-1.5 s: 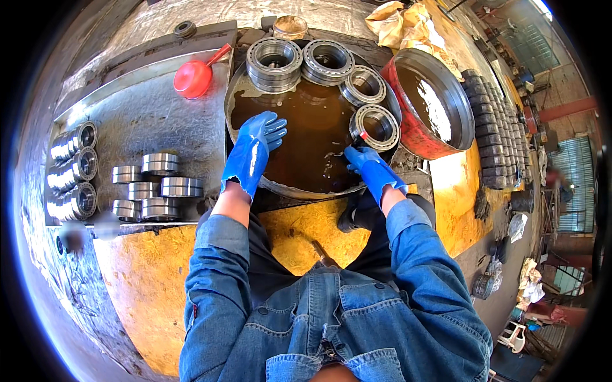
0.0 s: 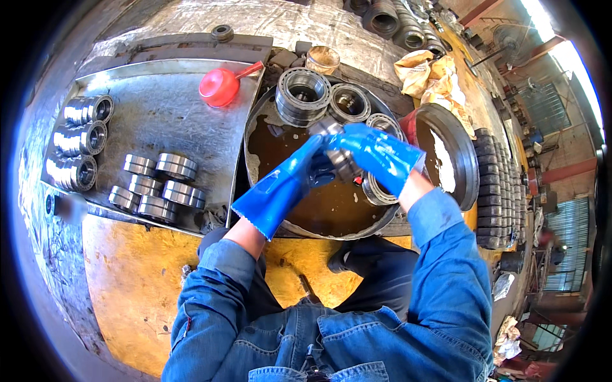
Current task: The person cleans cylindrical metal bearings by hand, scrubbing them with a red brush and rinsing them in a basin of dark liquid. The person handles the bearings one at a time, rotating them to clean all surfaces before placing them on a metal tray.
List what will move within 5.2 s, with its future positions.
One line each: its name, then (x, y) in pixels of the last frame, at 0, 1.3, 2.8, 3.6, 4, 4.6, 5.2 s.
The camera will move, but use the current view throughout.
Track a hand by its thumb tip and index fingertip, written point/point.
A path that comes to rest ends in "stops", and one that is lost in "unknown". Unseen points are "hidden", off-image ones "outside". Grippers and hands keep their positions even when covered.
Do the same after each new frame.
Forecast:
steel roller bearing: (334, 150) (296, 180) (296, 181) (299, 180) stops
left hand: (320, 138)/(328, 147) (304, 184)/(280, 167) (305, 183)/(282, 168) (306, 184)/(282, 169) (306, 182)/(282, 168) (308, 183)/(286, 168) (307, 184)/(287, 168)
right hand: (327, 139)/(336, 151) (285, 201)/(277, 193) (286, 200)/(280, 195) (280, 195)/(276, 190) (279, 194)/(277, 193) (278, 187)/(274, 180) (277, 194)/(274, 184)

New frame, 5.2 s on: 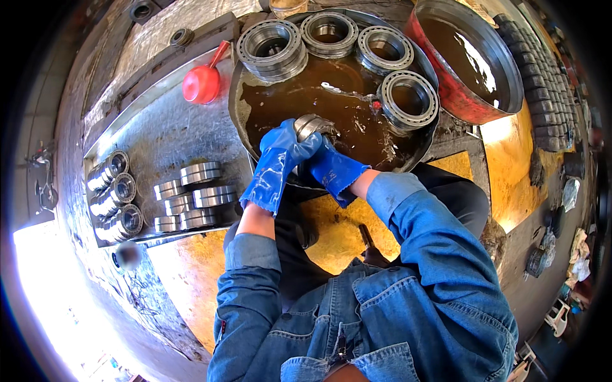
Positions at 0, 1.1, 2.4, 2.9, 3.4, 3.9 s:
right hand: (295, 159)/(289, 150) (289, 154)/(280, 143) (302, 160)/(287, 155) (303, 163)/(291, 160) (306, 152)/(297, 151) (307, 157)/(297, 155)

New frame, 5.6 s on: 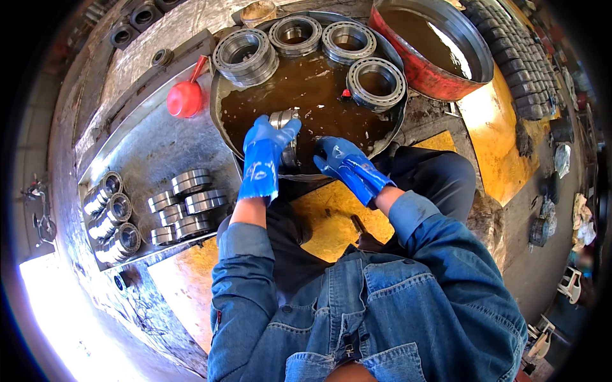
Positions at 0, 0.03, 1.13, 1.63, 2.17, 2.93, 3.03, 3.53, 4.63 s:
steel roller bearing: (285, 137) (285, 137) (287, 136) (287, 137) (290, 131) (292, 131) (291, 135) (295, 127) (290, 132)
left hand: (298, 124)/(273, 126) (297, 121)/(273, 124) (296, 130)/(297, 124) (291, 133)/(290, 124) (292, 144)/(261, 122) (288, 139)/(261, 123) unknown
right hand: (318, 156)/(320, 145) (317, 157)/(320, 146) (312, 128)/(309, 135) (306, 128)/(304, 134) (292, 130)/(299, 126) (293, 128)/(308, 110) (298, 155)/(316, 130) (297, 127)/(307, 108) (291, 142)/(308, 122)

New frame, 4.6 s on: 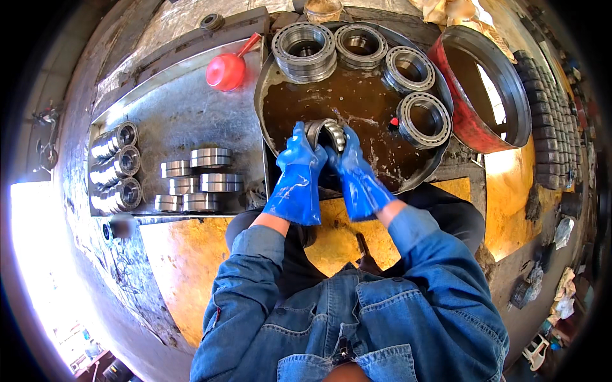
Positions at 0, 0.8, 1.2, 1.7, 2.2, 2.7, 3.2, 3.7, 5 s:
right hand: (324, 152)/(344, 135) (319, 128)/(329, 117) (318, 155)/(340, 134) (321, 157)/(348, 137) (321, 159)/(347, 134) (321, 152)/(348, 132) (322, 151)/(349, 129) (325, 144)/(346, 126) (316, 136)/(327, 119)

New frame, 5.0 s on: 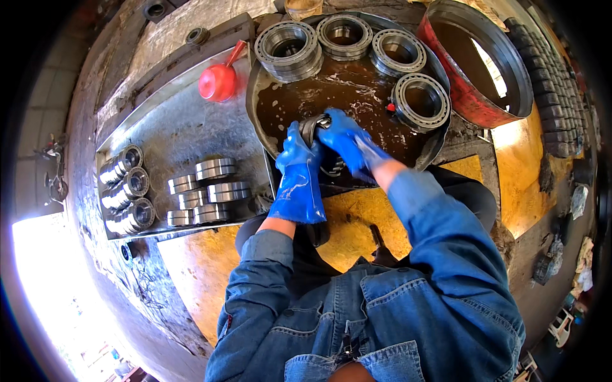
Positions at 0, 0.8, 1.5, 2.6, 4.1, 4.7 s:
right hand: (316, 133)/(325, 114) (321, 136)/(335, 118) (324, 155)/(344, 133) (319, 141)/(336, 125) (309, 139)/(319, 124) (323, 171)/(348, 155)

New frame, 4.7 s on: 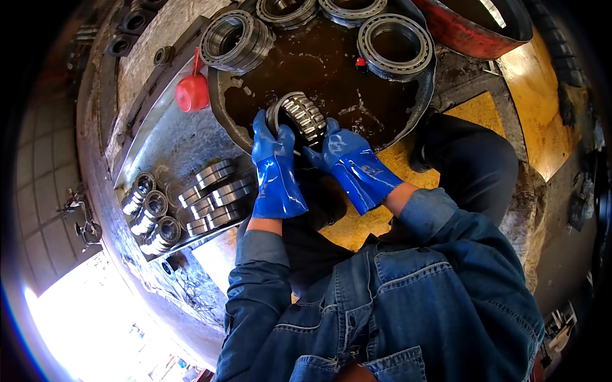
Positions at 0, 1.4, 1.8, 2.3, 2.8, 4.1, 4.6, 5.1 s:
brush with red-tipped handle: (361, 64) (361, 64) (361, 64) (361, 64) (361, 64) (329, 72) (319, 76) (312, 67)
left hand: (282, 127)/(261, 112) (279, 127)/(261, 114) (285, 123)/(263, 107) (281, 105)/(273, 104) (307, 114)/(274, 103) (310, 137)/(277, 110) (301, 139)/(281, 116) (300, 131)/(287, 114)
right hand: (307, 151)/(333, 125) (330, 148)/(340, 133) (327, 134)/(317, 124) (312, 136)/(306, 134) (363, 99)/(382, 95) (329, 58)/(317, 51) (307, 84)/(316, 86) (297, 70)/(304, 77)

